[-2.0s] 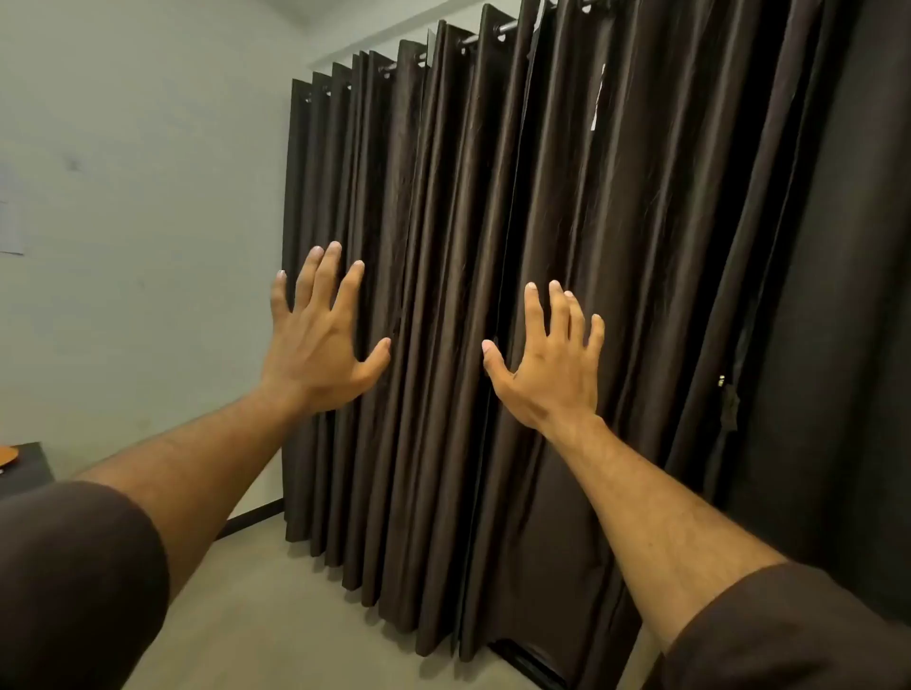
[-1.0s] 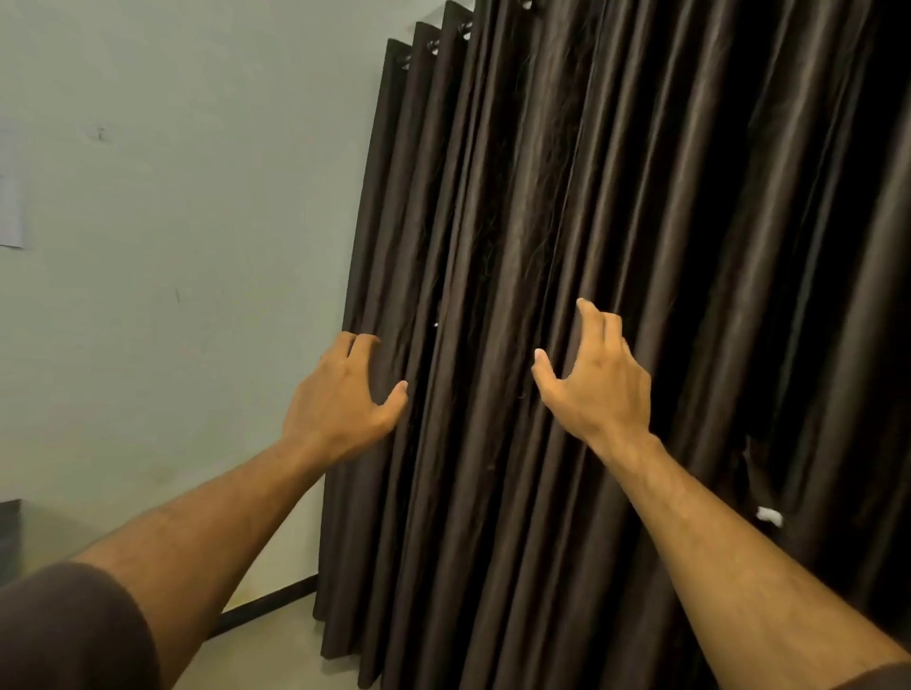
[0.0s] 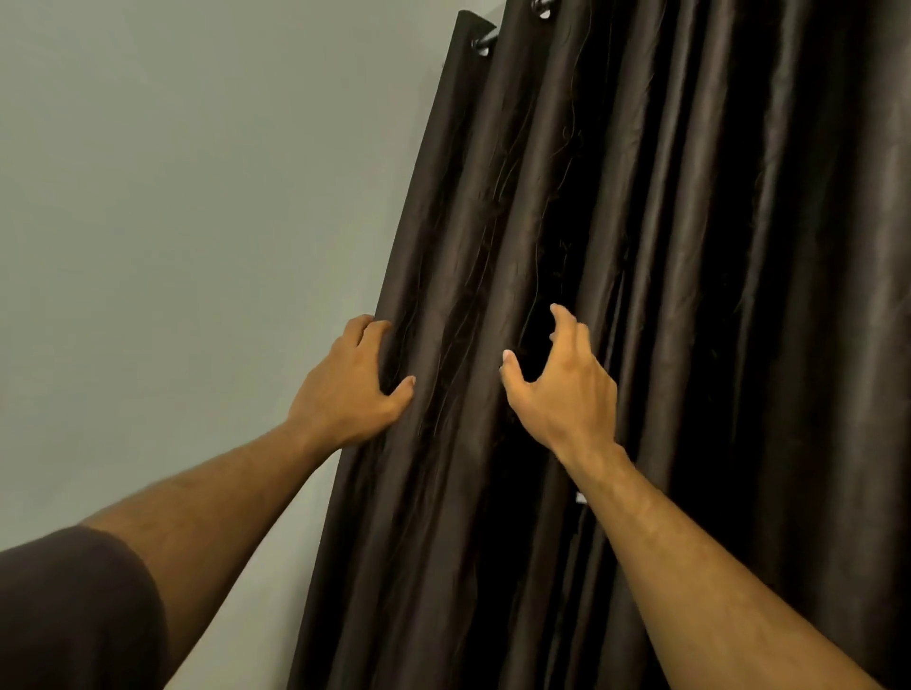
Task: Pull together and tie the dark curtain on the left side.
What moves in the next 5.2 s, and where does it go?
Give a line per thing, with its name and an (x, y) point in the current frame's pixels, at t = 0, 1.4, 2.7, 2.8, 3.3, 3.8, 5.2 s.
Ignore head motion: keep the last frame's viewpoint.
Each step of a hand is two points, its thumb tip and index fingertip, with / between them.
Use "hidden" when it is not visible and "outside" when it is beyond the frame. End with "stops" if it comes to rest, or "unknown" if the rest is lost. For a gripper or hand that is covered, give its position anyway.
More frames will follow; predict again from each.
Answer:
dark brown curtain: (458, 356) (464, 248) (417, 245) (418, 244) (401, 245) (403, 282) (408, 363)
left hand: (418, 377)/(387, 320) (399, 274)/(411, 275) (401, 256)/(398, 228) (401, 257)/(399, 227) (386, 253)/(391, 239) (391, 297)/(396, 270) (368, 413)/(370, 394)
right hand: (507, 348)/(559, 299) (430, 266)/(443, 226) (423, 225)/(427, 197) (426, 220)/(434, 193) (399, 215)/(405, 184) (403, 264)/(416, 223) (379, 404)/(372, 419)

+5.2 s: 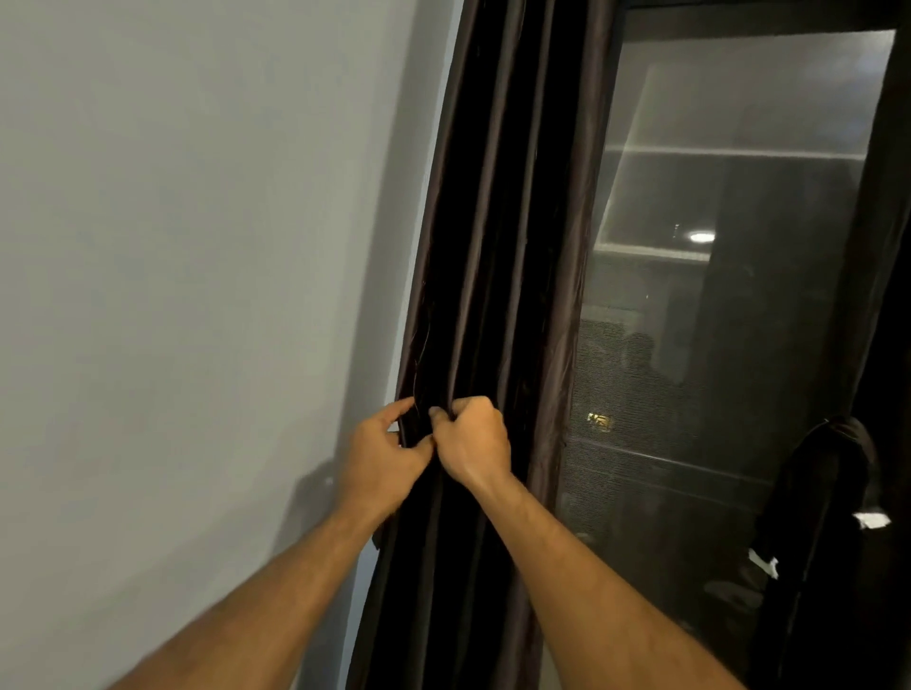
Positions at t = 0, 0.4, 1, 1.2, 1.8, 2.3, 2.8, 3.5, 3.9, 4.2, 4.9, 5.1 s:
dark brown curtain: (484, 334) (492, 361) (491, 383) (495, 377) (496, 379) (513, 412) (504, 407) (491, 426) (486, 441) (497, 443) (501, 447) (500, 439)
left hand: (435, 428)/(416, 391) (418, 439)/(431, 426) (440, 453)/(448, 431) (465, 458)/(483, 438) (499, 473)/(498, 457) (434, 480)/(429, 464) (447, 456)/(456, 460) (489, 463)/(508, 480) (480, 473)/(487, 490) (467, 475)/(467, 529) (483, 530)/(485, 535) (480, 528)/(490, 536)
right hand: (437, 406)/(445, 438) (486, 423)/(504, 422) (523, 420)/(560, 397) (507, 419)/(514, 437) (464, 400)/(485, 392) (535, 445)/(524, 431) (528, 461)/(528, 439) (484, 459)/(523, 444) (486, 460)/(513, 495) (495, 467)/(532, 494) (502, 535)/(505, 552) (499, 537)/(496, 549)

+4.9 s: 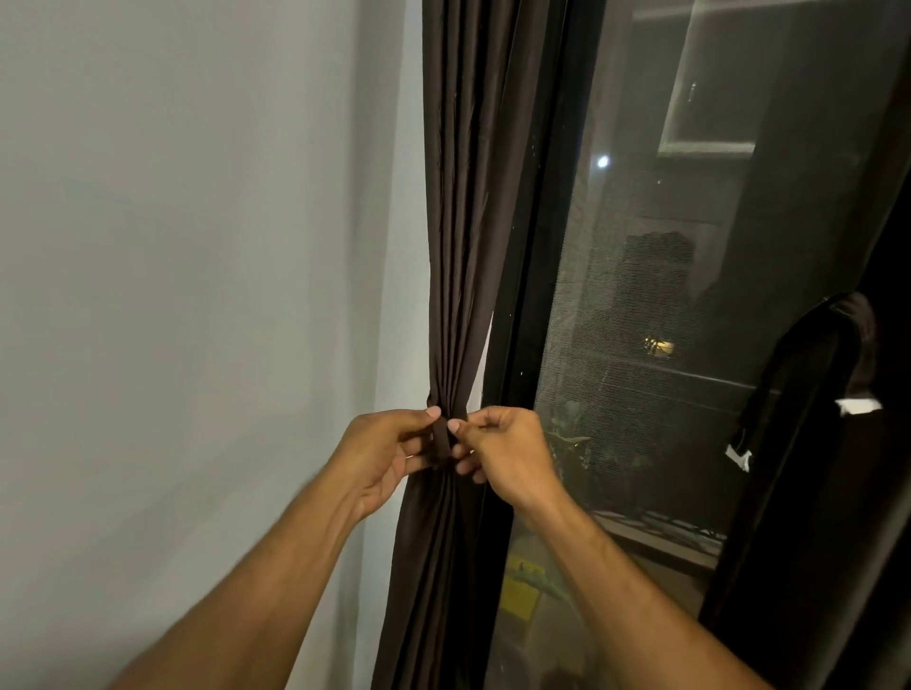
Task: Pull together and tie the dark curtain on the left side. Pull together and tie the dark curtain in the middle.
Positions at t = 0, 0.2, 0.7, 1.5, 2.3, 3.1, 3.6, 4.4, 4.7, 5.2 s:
dark brown curtain: (458, 341) (459, 335) (459, 337) (453, 334) (457, 338) (457, 332) outside stops
dark brown curtain with white tags: (840, 455) (840, 455) (840, 455) (840, 455) (840, 455) (840, 455) (840, 455) outside outside outside
left hand: (436, 416)/(443, 423) (434, 415)/(447, 423) (446, 444)/(442, 430) (435, 414)/(427, 437) (424, 426)/(430, 431) (395, 422)/(390, 428) (500, 410)/(501, 425) outside (873, 118)/outside (827, 21)/outside
right hand: (453, 420)/(453, 435) (450, 422)/(450, 433) (451, 432)/(455, 425) (444, 432)/(439, 434) (433, 413)/(453, 401) (468, 407)/(474, 423) (500, 398)/(518, 419) outside outside outside

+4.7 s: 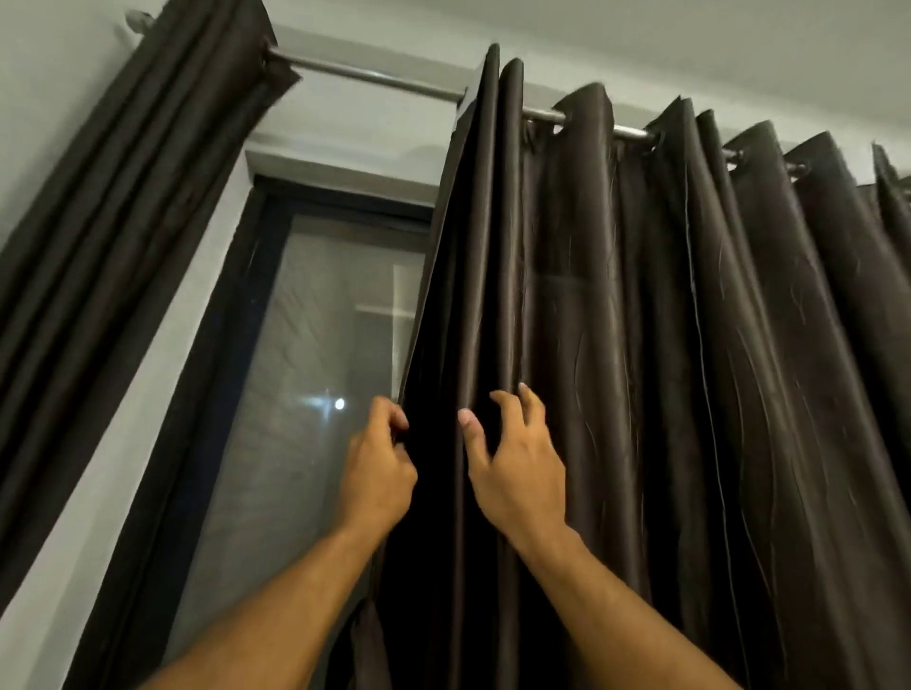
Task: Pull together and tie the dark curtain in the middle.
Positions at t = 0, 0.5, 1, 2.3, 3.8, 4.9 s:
dark brown curtain with white tags: (541, 377) (509, 333) (481, 325) (307, 315) (340, 494) (318, 496)
left hand: (394, 453)/(407, 434) (343, 395)/(337, 337) (336, 408)/(363, 374) (275, 358)/(300, 370) (290, 596)/(313, 585) (297, 591)/(296, 571)
right hand: (461, 415)/(490, 390) (343, 351)/(345, 330) (478, 344)/(558, 330) (299, 311)/(311, 298) (330, 638)/(336, 642) (272, 665)/(277, 602)

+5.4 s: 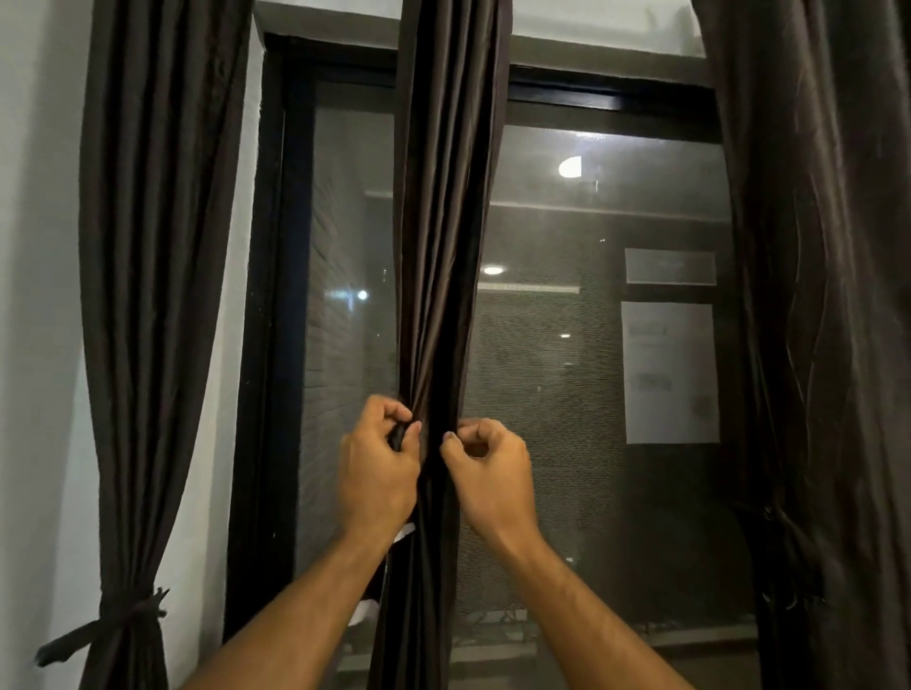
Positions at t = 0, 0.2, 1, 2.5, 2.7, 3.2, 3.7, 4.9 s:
dark brown curtain with white tags: (434, 341) (442, 347) (449, 391) (454, 378) (442, 378) (432, 387) (427, 395) (434, 411)
left hand: (418, 421)/(412, 417) (432, 429)/(428, 434) (418, 487)/(426, 475) (411, 446)/(401, 440) (444, 451)/(442, 474) (406, 466)/(421, 475) (404, 504)/(405, 477) (413, 470)/(423, 477)
right hand: (449, 429)/(447, 449) (426, 398)/(439, 425) (448, 419)/(446, 431) (444, 422)/(484, 440) (426, 420)/(467, 441) (432, 497)/(436, 486) (419, 477)/(412, 490) (433, 511)/(435, 512)

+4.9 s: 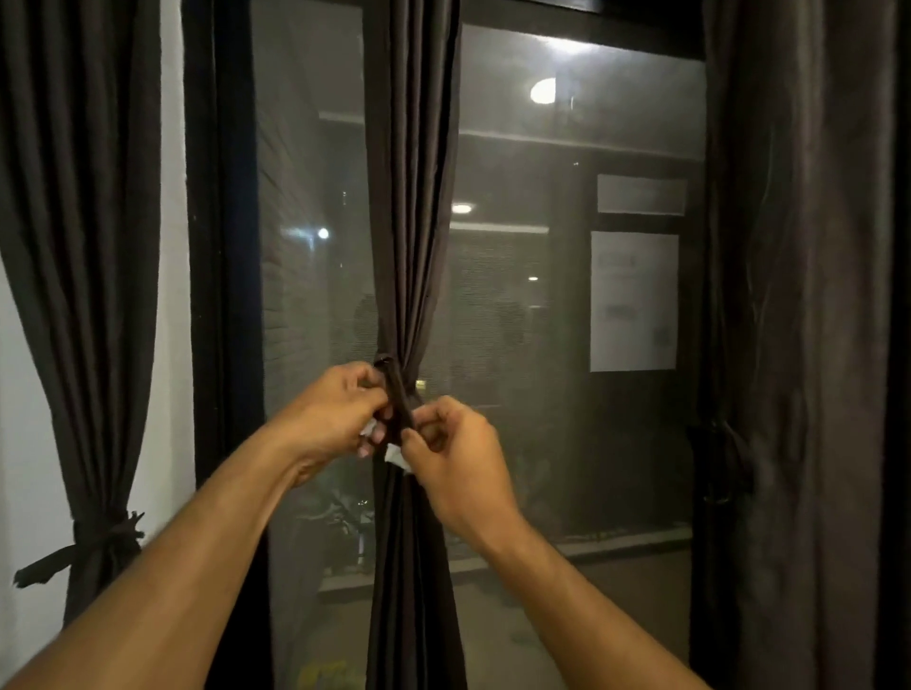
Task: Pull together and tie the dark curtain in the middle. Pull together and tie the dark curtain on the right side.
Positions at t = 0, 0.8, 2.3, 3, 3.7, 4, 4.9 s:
dark brown curtain with white tags: (403, 334) (399, 327) outside stops
dark brown curtain: (804, 341) (804, 341) (804, 341) (825, 184) (782, 145) (803, 143) (723, 159)
left hand: (383, 396)/(394, 402) (386, 384)/(386, 405) (721, 327)/(711, 357) (782, 224)/(756, 167) (756, 139)/(748, 144) (771, 156)/(800, 155) (736, 197)/(752, 200)
right hand: (405, 433)/(407, 434) (399, 388)/(394, 381) (813, 337)/(805, 369) (879, 232)/(904, 219) (719, 207)/(694, 183) (896, 132)/outside (748, 192)/(793, 118)

